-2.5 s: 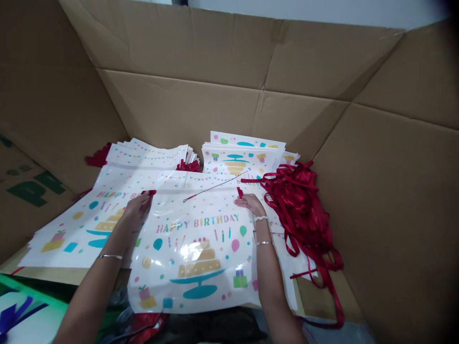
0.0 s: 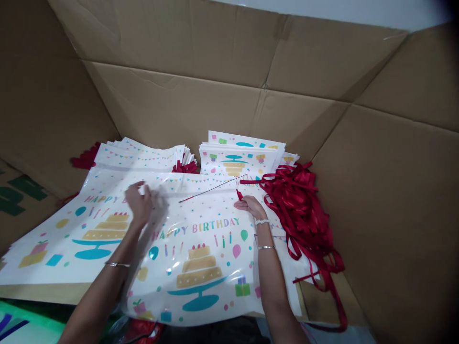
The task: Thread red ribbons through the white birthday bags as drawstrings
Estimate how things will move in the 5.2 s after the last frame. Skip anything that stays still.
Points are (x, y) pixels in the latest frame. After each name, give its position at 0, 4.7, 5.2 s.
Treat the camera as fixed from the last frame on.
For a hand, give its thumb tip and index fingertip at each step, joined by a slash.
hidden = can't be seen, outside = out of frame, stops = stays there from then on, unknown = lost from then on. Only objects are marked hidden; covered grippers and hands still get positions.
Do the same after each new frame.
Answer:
left hand: (152, 186)/(152, 183) (140, 196)/(135, 199) (140, 195)/(133, 197)

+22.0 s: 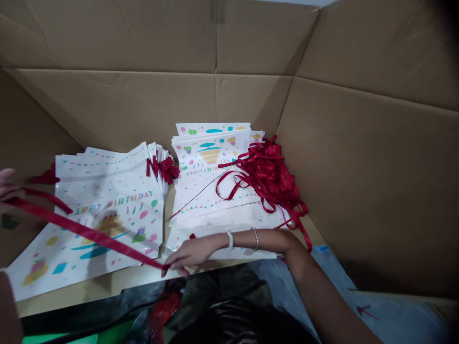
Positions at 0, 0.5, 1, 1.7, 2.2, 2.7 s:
long red ribbon: (75, 227) (115, 222) (136, 219) (138, 227) (143, 229) (147, 231)
long thin metal threading needle: (196, 195) (196, 195) (203, 198) (213, 202) (193, 208) (196, 216)

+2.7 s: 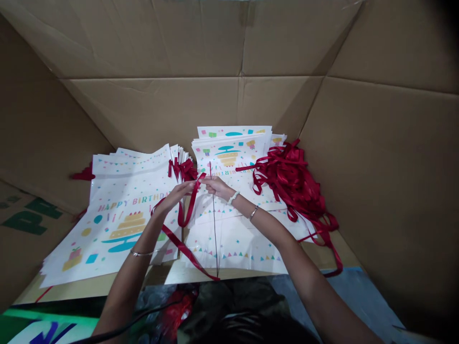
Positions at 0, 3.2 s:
long thin metal threading needle: (214, 220) (232, 225)
right hand: (200, 178)/(202, 181) (200, 193)/(202, 201)

